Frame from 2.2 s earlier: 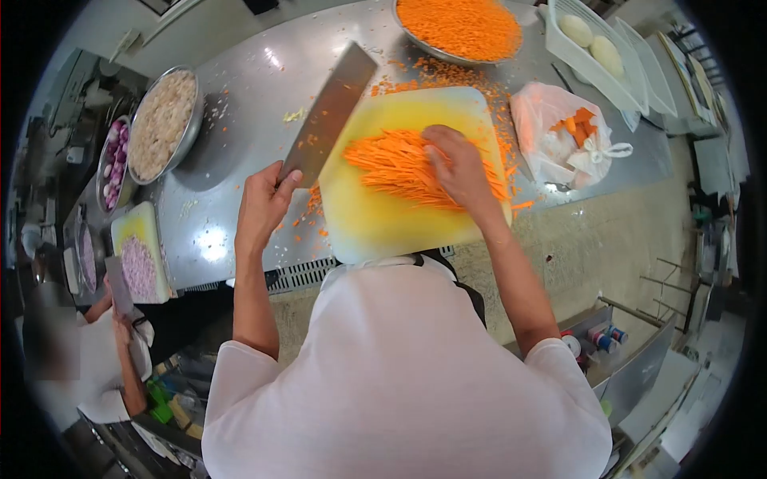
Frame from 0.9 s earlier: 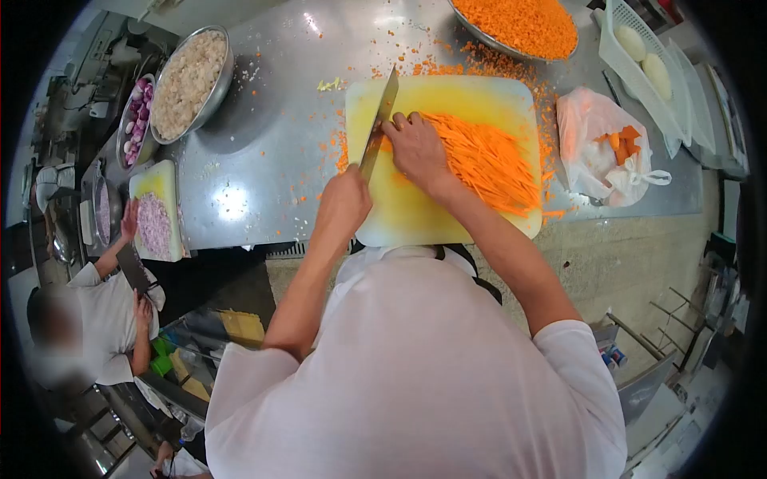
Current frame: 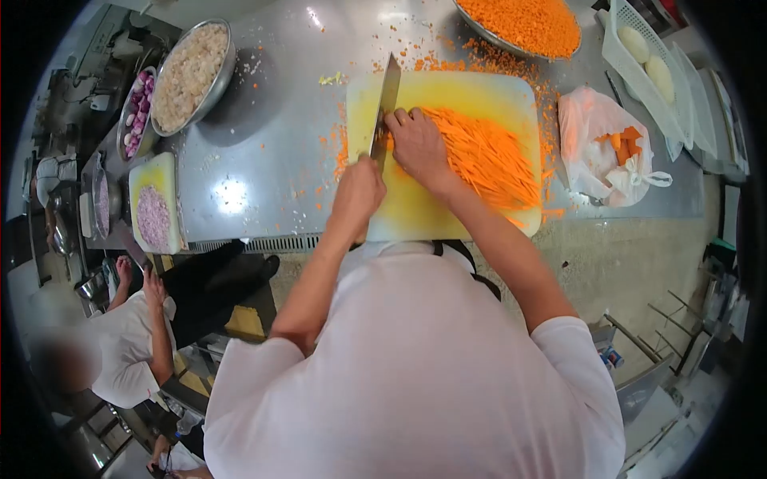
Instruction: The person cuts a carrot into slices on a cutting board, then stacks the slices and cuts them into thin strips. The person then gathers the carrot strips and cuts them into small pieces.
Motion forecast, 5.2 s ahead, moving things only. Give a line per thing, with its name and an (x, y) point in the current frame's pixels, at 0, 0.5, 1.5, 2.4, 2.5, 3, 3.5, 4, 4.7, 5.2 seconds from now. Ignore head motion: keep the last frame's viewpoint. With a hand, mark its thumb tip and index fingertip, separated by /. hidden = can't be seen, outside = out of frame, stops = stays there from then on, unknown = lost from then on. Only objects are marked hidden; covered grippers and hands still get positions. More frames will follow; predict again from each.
steel cleaver with wooden handle: (386, 108) (383, 126) (387, 111) (403, 104) (393, 119) (401, 110) (397, 135) (362, 107) (371, 116) (379, 113)
bunch of thin carrot strips: (472, 153) (473, 155) (472, 154) (475, 155) (477, 154) (475, 155) (475, 154) (451, 159) (450, 158) (457, 157)
left hand: (375, 169)/(367, 177) (375, 177)/(370, 185) (366, 165)/(361, 163) (383, 165)/(374, 166) (376, 163)/(367, 165) (388, 169)/(379, 175) (389, 190)/(381, 191) (350, 161)/(343, 164) (360, 173)/(354, 170) (368, 173)/(363, 168)
right hand: (400, 133)/(396, 122) (401, 133)/(396, 122) (411, 126)/(410, 118) (413, 130)/(408, 119) (414, 129)/(409, 118) (413, 131)/(409, 119) (412, 132)/(410, 121) (417, 107)/(417, 107) (412, 119)/(412, 112) (412, 115)/(414, 110)

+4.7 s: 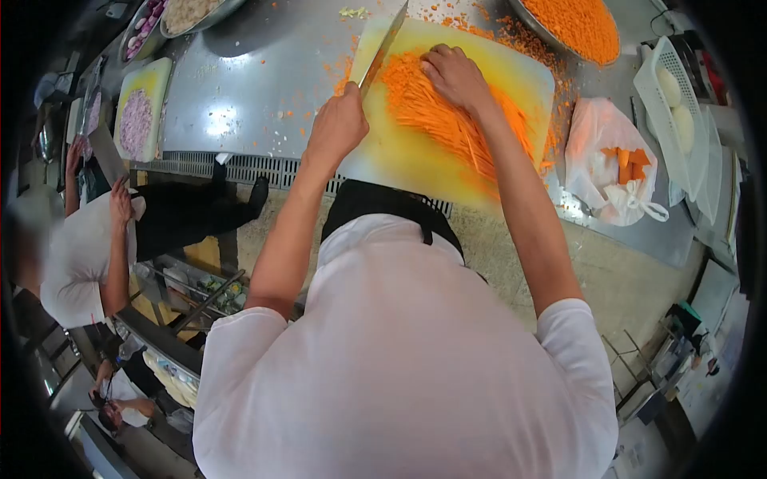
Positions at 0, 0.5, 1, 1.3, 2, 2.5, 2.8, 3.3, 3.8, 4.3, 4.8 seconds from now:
steel cleaver with wooden handle: (383, 49) (393, 48) (394, 47) (392, 50) (383, 57) (401, 77) (403, 74) (404, 68) (408, 56) (415, 58) (421, 60)
bunch of thin carrot strips: (453, 116) (460, 117) (460, 114) (460, 111) (457, 112) (480, 111) (481, 110) (482, 111) (483, 112) (485, 116) (489, 117)
left hand: (355, 103)/(350, 98) (364, 105)/(359, 99) (365, 102)/(359, 100) (361, 107)/(358, 100) (363, 102)/(350, 112) (383, 132)/(372, 132) (389, 129)/(381, 131) (396, 123)/(387, 125) (399, 110)/(391, 113) (393, 108)/(385, 107) (388, 111)/(382, 110)
right hand: (425, 66)/(426, 61) (427, 62)/(429, 60) (427, 61)/(429, 59) (428, 60)/(430, 59) (427, 64)/(427, 53) (421, 92)/(418, 82) (419, 92)/(416, 81) (420, 95)/(416, 85) (421, 94)/(417, 83) (435, 77)/(434, 67) (431, 82)/(429, 69)

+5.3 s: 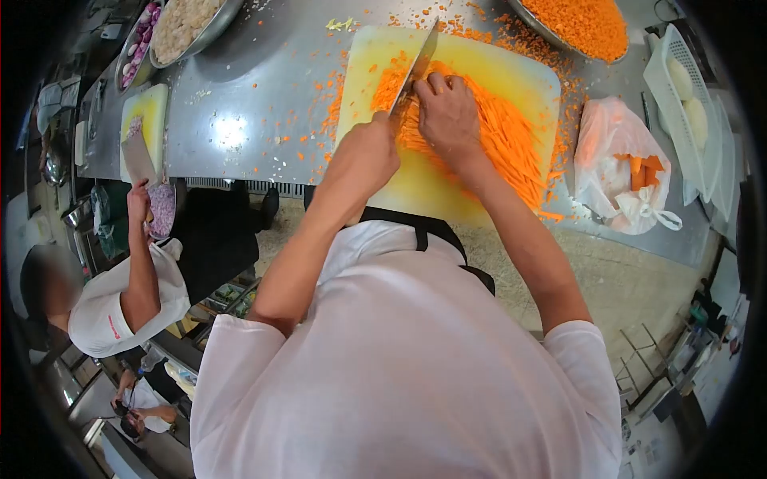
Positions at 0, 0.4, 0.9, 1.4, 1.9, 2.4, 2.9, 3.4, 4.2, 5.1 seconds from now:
steel cleaver with wooden handle: (415, 71) (407, 85) (414, 66) (406, 79) (419, 81) (436, 67) (431, 81) (413, 80) (422, 92) (398, 84)
bunch of thin carrot strips: (487, 134) (488, 130) (488, 131) (468, 143) (494, 141) (495, 140) (495, 140) (496, 138) (497, 140) (473, 142)
left hand: (390, 129)/(380, 129) (390, 146)/(378, 153) (395, 124)/(385, 129) (382, 142)/(375, 142) (384, 142)/(378, 141) (407, 123)/(397, 124) (406, 144)/(394, 145) (390, 136)/(379, 137) (413, 160)/(403, 165) (387, 147)/(378, 146)
right hand: (426, 96)/(424, 87) (425, 96)/(423, 85) (427, 98)/(426, 87) (444, 81)/(439, 75) (437, 92)/(439, 84) (438, 93)/(439, 85) (439, 94)/(440, 87) (435, 110)/(433, 100) (435, 113)/(431, 102) (452, 74)/(447, 63)

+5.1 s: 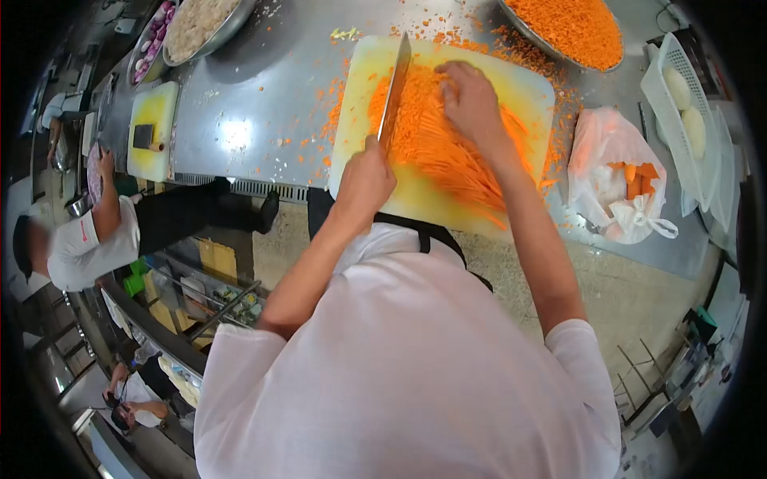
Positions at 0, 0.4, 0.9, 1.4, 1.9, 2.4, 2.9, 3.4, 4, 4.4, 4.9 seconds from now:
steel cleaver with wooden handle: (394, 91) (375, 89) (416, 94) (444, 82) (434, 92) (439, 90) (423, 90) (424, 107) (424, 110) (422, 103) (404, 91)
bunch of thin carrot strips: (465, 147) (465, 154) (493, 153) (495, 152) (495, 150) (494, 151) (494, 153) (495, 151) (495, 150) (496, 153) (478, 153)
left hand: (382, 151)/(374, 150) (352, 144)/(347, 150) (377, 153)/(371, 154) (403, 136)/(398, 135) (400, 154)/(392, 153) (411, 147)/(401, 149) (398, 150)/(390, 150) (405, 170)/(395, 171) (420, 172)/(412, 175) (413, 163)/(403, 167) (390, 157)/(379, 158)
right hand: (445, 82)/(441, 72) (448, 99)/(441, 89) (442, 106)/(444, 99) (442, 106)/(445, 96) (444, 104)/(446, 97) (442, 109)/(445, 100) (442, 117)/(443, 109) (443, 126)/(438, 114) (443, 126)/(439, 112) (444, 120)/(441, 108) (474, 67)/(470, 58)

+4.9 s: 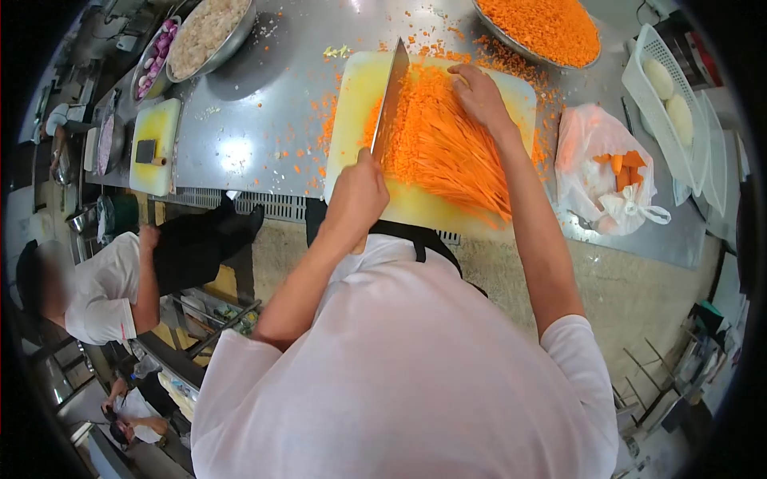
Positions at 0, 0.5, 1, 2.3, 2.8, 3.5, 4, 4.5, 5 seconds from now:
steel cleaver with wooden handle: (389, 99) (374, 85) (436, 89) (431, 105) (440, 93) (418, 115) (428, 117) (420, 132) (420, 110)
bunch of thin carrot strips: (465, 157) (468, 159) (489, 162) stops
left hand: (379, 162)/(369, 164) (350, 141)/(347, 137) (398, 139)/(391, 137) (396, 159)/(389, 157) (414, 142)/(406, 142) (397, 170)/(386, 170) (413, 175)/(405, 178) (413, 188)/(404, 194) (402, 165)/(393, 164)
right hand: (455, 75)/(451, 67) (449, 109)/(447, 97) (444, 115)/(446, 106) (443, 112)/(445, 104) (444, 114)/(446, 105) (439, 142)/(435, 130) (438, 143)/(433, 129) (440, 139)/(436, 127) (443, 139)/(440, 129)

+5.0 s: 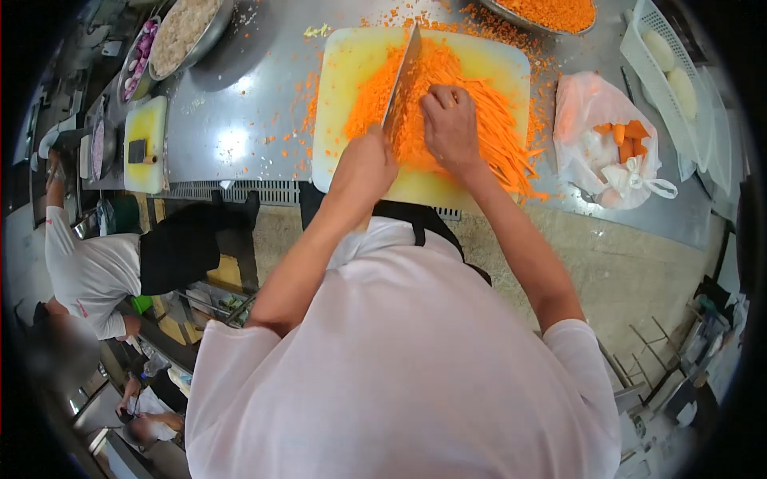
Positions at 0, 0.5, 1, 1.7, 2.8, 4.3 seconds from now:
steel cleaver with wooden handle: (403, 81) (379, 88) (367, 91) (413, 70) (440, 75) (417, 79)
bunch of thin carrot strips: (483, 134) (463, 138) (462, 132) (490, 135) stops
left hand: (387, 140)/(379, 139) (360, 140)/(353, 144) (345, 151)/(339, 152) (369, 135)/(367, 131) (403, 128)/(398, 124) (391, 142)/(383, 143)
right hand: (431, 111)/(427, 101) (452, 58)/(448, 51) (436, 57)/(433, 52) (443, 92)/(446, 82) stops

